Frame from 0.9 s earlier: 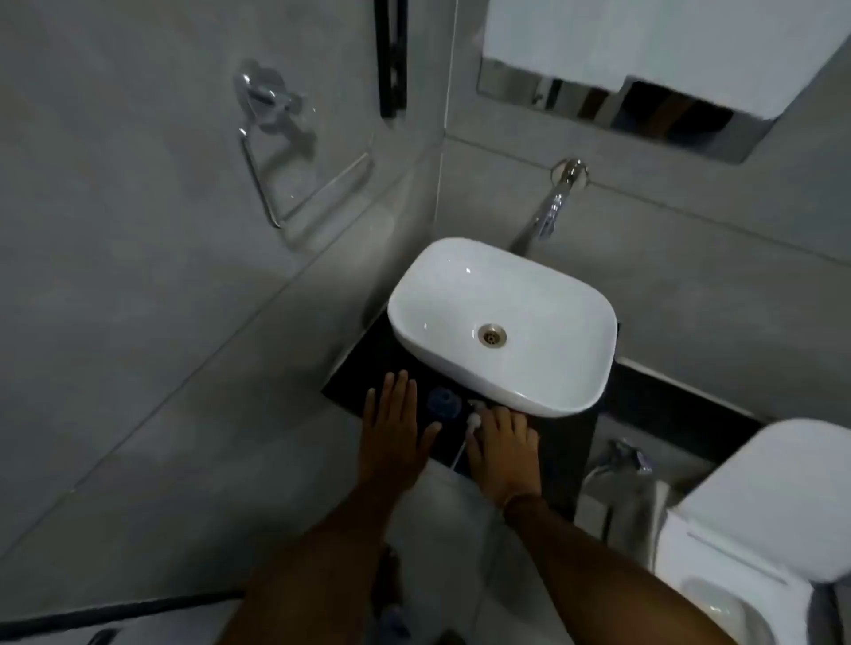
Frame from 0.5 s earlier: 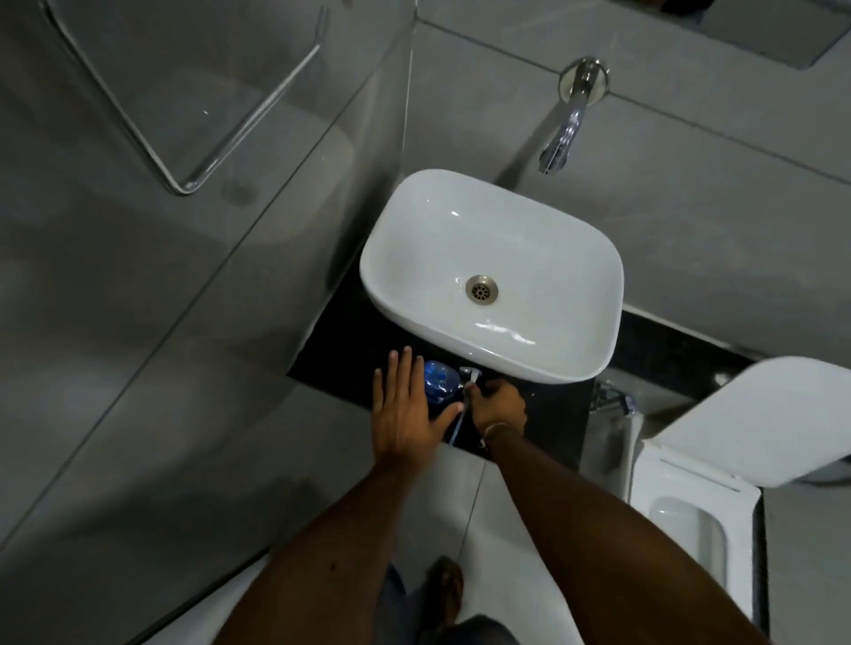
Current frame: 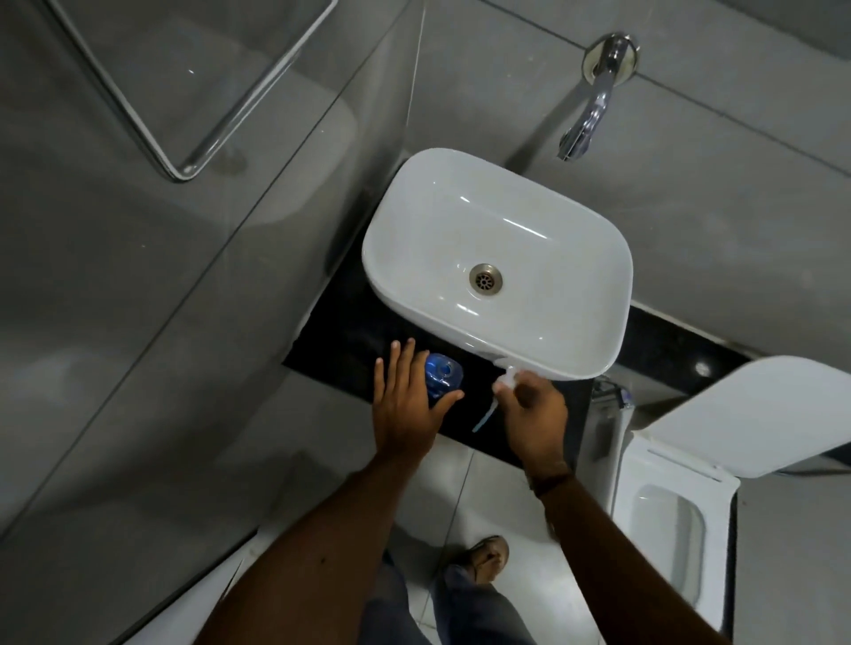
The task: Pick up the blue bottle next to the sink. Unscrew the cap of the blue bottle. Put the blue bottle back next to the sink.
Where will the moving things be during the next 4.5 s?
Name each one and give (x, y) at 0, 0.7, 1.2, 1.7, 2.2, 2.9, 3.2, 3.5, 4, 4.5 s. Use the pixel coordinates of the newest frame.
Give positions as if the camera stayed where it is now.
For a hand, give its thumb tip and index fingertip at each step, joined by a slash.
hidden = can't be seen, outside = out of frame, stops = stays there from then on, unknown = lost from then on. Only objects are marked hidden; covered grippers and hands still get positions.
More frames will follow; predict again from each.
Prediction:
white pump cap with tube: (504, 384) (466, 348) (449, 370) stops
left hand: (458, 388)/(420, 353) (458, 389)/(420, 354) (451, 387)/(421, 358) (435, 379)/(419, 358) (451, 384)/(421, 359) (450, 382)/(420, 358) (447, 381)/(421, 358) (449, 383)/(421, 358) (448, 385)/(421, 358) (460, 389)/(424, 359)
right hand: (499, 387)/(505, 386) (457, 360)/(462, 345) (447, 380)/(449, 357) (431, 388)/(455, 375) (442, 386)/(446, 353) (429, 381)/(447, 363) (428, 373)/(464, 359) (432, 374)/(452, 358) (431, 379)/(452, 353) (463, 381)/(454, 377)

